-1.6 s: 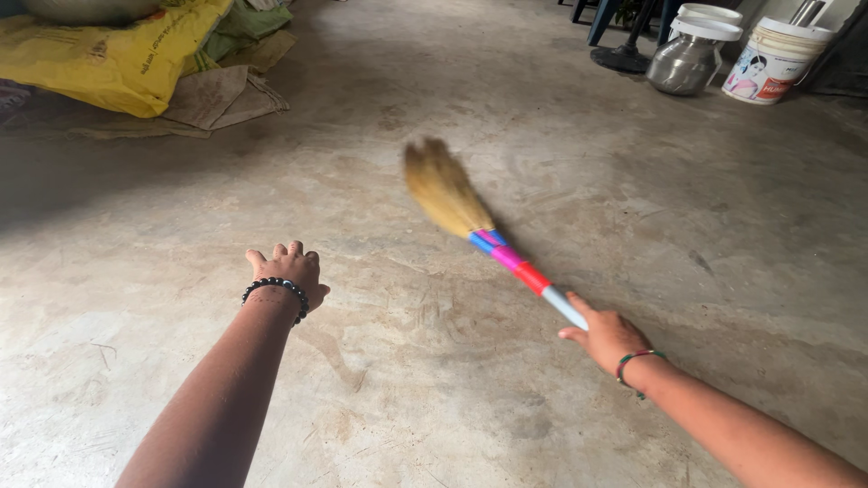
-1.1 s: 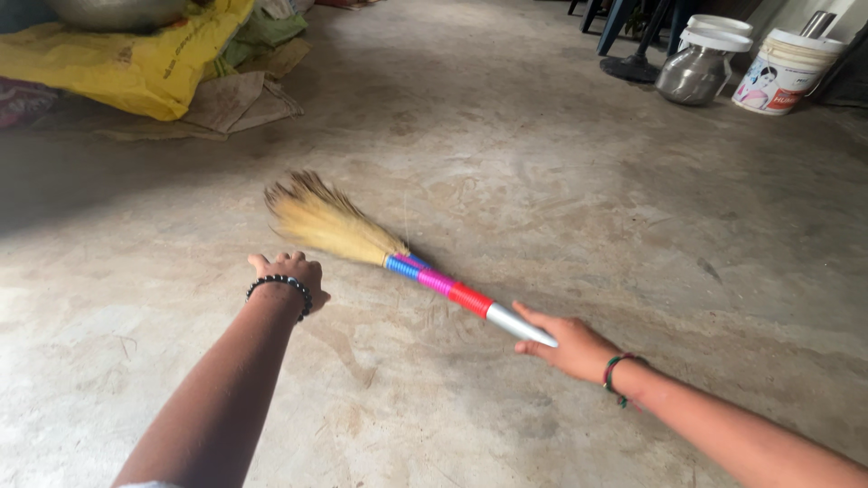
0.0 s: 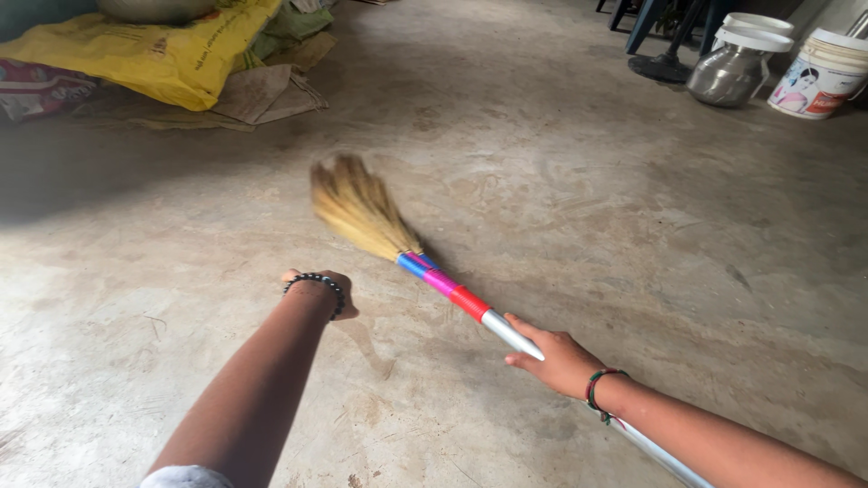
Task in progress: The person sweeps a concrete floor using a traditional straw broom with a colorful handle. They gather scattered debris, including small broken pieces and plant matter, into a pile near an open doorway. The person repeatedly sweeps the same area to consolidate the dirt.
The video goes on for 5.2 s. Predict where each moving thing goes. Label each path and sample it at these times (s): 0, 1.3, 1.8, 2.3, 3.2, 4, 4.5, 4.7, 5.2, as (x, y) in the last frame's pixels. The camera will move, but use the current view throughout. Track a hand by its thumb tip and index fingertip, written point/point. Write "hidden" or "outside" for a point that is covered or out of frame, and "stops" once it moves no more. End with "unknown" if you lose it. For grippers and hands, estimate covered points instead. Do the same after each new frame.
straw broom with colorful handle: (439, 282) (289, 289) (291, 293) (378, 232) (384, 256) (410, 244) (453, 233) (480, 226) (528, 238)
left hand: (346, 310)/(335, 303) (302, 368)/(290, 377) (281, 369)/(267, 382) (350, 306)/(346, 271) (347, 313)/(348, 284) (448, 303)/(446, 315) (336, 333)/(323, 308) (267, 313)/(259, 275) (287, 310)/(310, 267)
right hand: (506, 360)/(508, 313) (369, 312)/(373, 299) (451, 311)/(454, 298) (475, 301)/(477, 279) (501, 310)/(500, 282) (422, 300)/(426, 314) (477, 291)/(495, 274) (507, 283)/(526, 259) (562, 298)/(582, 270)

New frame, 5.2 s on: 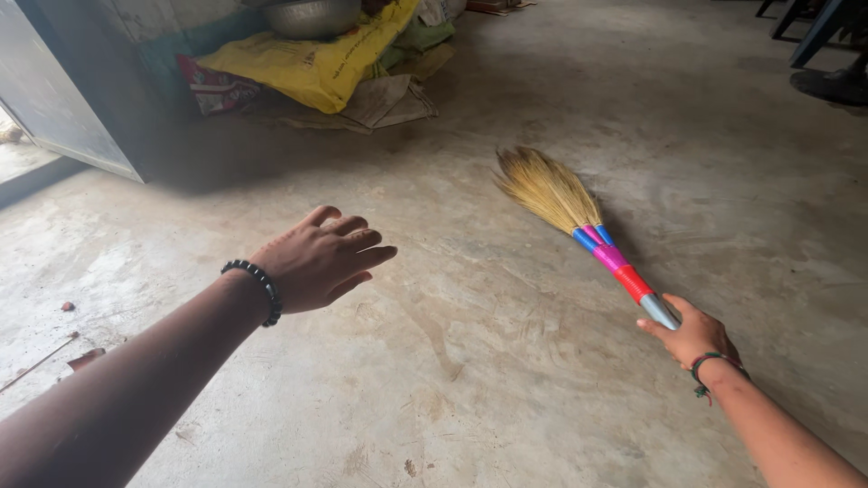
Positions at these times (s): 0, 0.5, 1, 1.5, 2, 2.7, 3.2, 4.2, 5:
straw broom with colorful handle: (610, 258) (575, 281) (442, 295) (561, 248) (475, 245) (369, 218) (356, 252) (250, 255) (20, 294)
left hand: (371, 281)/(395, 249) (324, 267)/(340, 231) (344, 271)/(346, 246) (285, 271)/(289, 245) (305, 259)/(303, 241) (229, 287)/(223, 270) (207, 312)/(208, 299) (177, 304)/(161, 300) (114, 294)/(91, 317)
right hand: (639, 325)/(668, 300) (604, 348)/(624, 315) (496, 355)/(501, 314) (572, 303)/(592, 278) (495, 300)/(511, 271) (399, 272)/(430, 267) (366, 303)/(397, 300) (272, 295)/(306, 302) (37, 357)/(73, 360)

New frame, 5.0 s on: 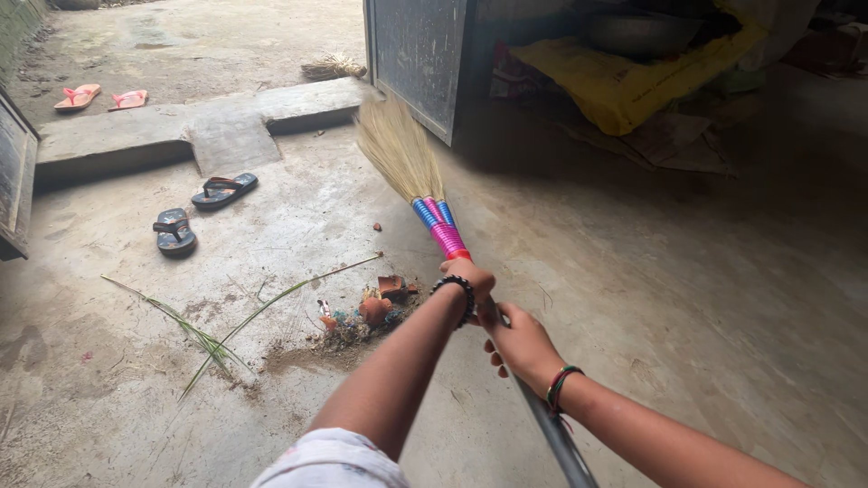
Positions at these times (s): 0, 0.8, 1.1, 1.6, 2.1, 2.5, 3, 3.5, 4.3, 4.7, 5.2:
straw broom with colorful handle: (448, 239) (407, 255) (476, 304) (478, 373) (381, 282) (428, 279) (467, 315) (382, 261) (424, 339) (415, 276) (499, 286)
left hand: (493, 266)/(453, 273) (382, 269)/(390, 254) (439, 328)/(466, 298) (432, 401)/(459, 371) (360, 314)/(375, 291) (399, 316)/(418, 287) (438, 341)/(456, 315) (370, 293)/(374, 271) (394, 366)/(410, 334) (410, 299)/(402, 274) (493, 317)/(490, 324)
right hand: (479, 311)/(481, 320) (628, 297)/(637, 262) (623, 320)/(614, 275) (672, 360)/(666, 322) (636, 366)/(634, 336) (677, 227)/(682, 195) (645, 311)/(640, 281) (639, 330)/(633, 303) (648, 329)/(640, 293) (580, 330)/(593, 312) (491, 284)/(488, 312)

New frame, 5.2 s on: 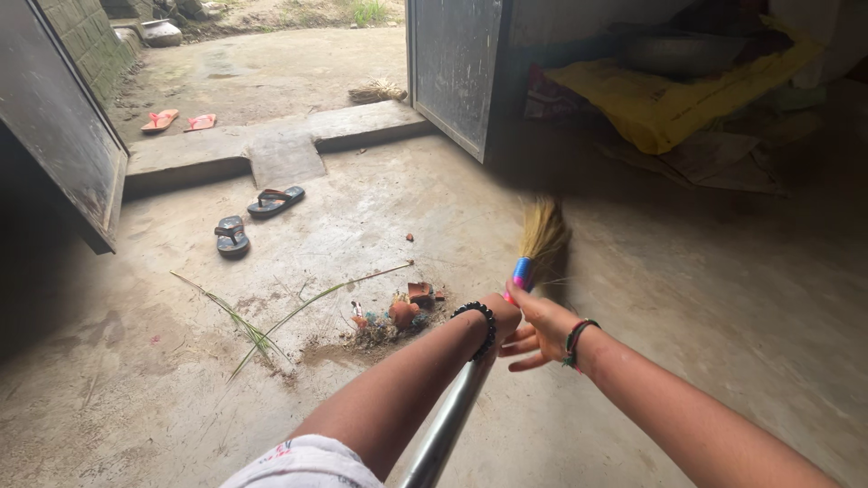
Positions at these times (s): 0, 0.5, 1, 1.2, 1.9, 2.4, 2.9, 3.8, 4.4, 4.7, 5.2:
straw broom with colorful handle: (517, 287) (550, 273) (652, 278) (661, 292) (530, 326) (493, 389) (483, 331) (417, 390) stops
long green grass stalk: (315, 300) (315, 300) (315, 300) (315, 300) (315, 300) (315, 300) (321, 262) (327, 239) stops
short leafy grass stalk: (237, 317) (237, 317) (237, 317) (237, 317) (237, 317) (237, 317) (167, 287) (231, 240) stops
left hand: (511, 319)/(508, 326) (447, 327)/(435, 318) (307, 349)/(311, 306) (273, 343)/(276, 296) (127, 236)/(108, 180) (106, 285)/(73, 244) (114, 326)/(87, 292) (270, 372)/(278, 332) (328, 291)/(318, 252) (308, 222)/(293, 199) (395, 363)/(397, 328)
right hand: (506, 282)/(505, 312) (520, 287)/(528, 294) (639, 320)/(658, 324) (649, 325)/(672, 336) (549, 356)/(555, 347) (514, 407)/(511, 390) (497, 359)/(511, 351) (414, 428)/(435, 402) (437, 277)/(421, 245) (451, 270)/(437, 239) (482, 440)/(506, 399)

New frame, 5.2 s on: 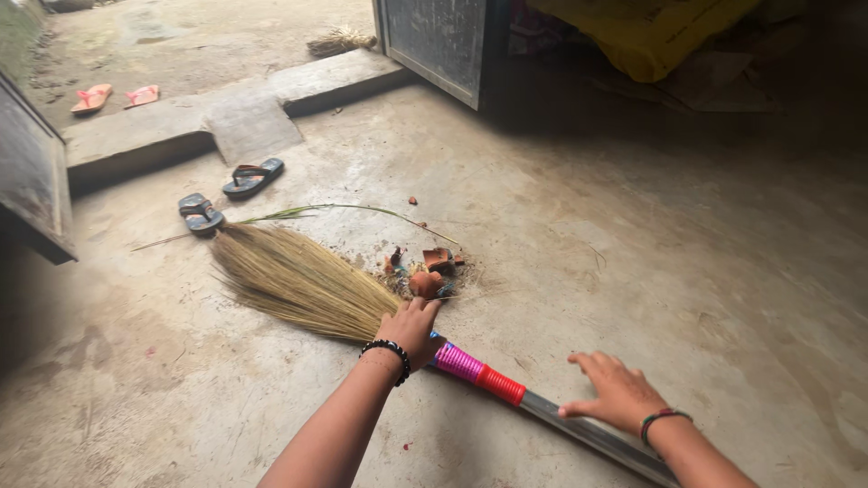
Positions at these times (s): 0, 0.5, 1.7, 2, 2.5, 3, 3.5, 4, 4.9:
straw broom with colorful handle: (461, 363) (449, 349) (342, 184) (309, 169) (347, 286) (319, 375) (319, 246) (480, 332) (404, 238)
long green grass stalk: (366, 207) (366, 207) (366, 207) (366, 207) (366, 207) (366, 207) (300, 186) stops
rounded clay pot shard: (426, 282) (426, 282) (426, 282) (426, 282) (426, 282) (401, 269) (372, 254) stops
pile of dirt and small scraps: (401, 282) (401, 282) (401, 282) (401, 282) (401, 282) (401, 282) (366, 293) (347, 316) (347, 316)
left hand: (443, 340)/(438, 302) (434, 333)/(413, 331) (361, 209)/(363, 222) (295, 205)/(287, 205) (311, 316)/(324, 271) (285, 417)/(306, 369) (288, 280)/(312, 233) (460, 360)/(478, 323) (402, 263)/(396, 231)
right hand: (556, 410)/(569, 362) (539, 414)/(548, 394) (354, 346)/(379, 301) (354, 428)/(325, 362) (491, 277)/(458, 234) (538, 297)/(519, 262) (537, 269)/(523, 236) (585, 324)/(582, 304) (557, 328)/(560, 318)

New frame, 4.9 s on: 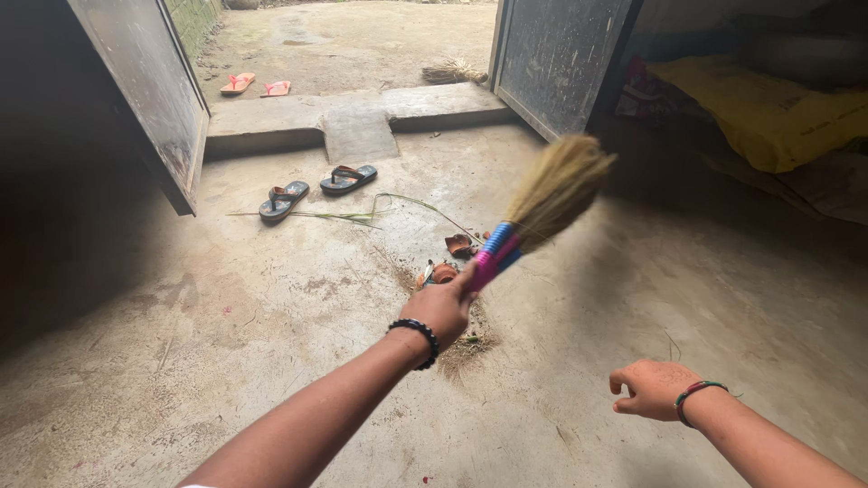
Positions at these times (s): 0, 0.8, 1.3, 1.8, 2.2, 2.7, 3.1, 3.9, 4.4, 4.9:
straw broom with colorful handle: (479, 271) (418, 265) (362, 351) (295, 391) (300, 314) outside (209, 398) (361, 379) (414, 370) (518, 295)
long green grass stalk: (414, 201) (414, 201) (414, 201) (414, 201) (381, 196) (400, 190) stops
pile of dirt and small scraps: (465, 342) (465, 342) (465, 342) (409, 308) (401, 315) (392, 261) stops
left hand: (475, 296)/(476, 264) (418, 280)/(410, 257) (333, 387)/(355, 343) (266, 422)/(297, 381) (283, 343)/(298, 308) outside/(272, 467) (178, 433)/(209, 389) (335, 416)/(358, 371) (398, 392)/(410, 359) (522, 354)/(497, 318)
right hand: (617, 409)/(622, 399) (612, 362)/(597, 323) (582, 366)/(577, 312) (567, 410)/(548, 354) (527, 385)/(509, 334) (538, 376)/(524, 330) (535, 384)/(519, 341) (537, 329)/(527, 296) (568, 374)/(563, 350) (497, 312)/(492, 335)

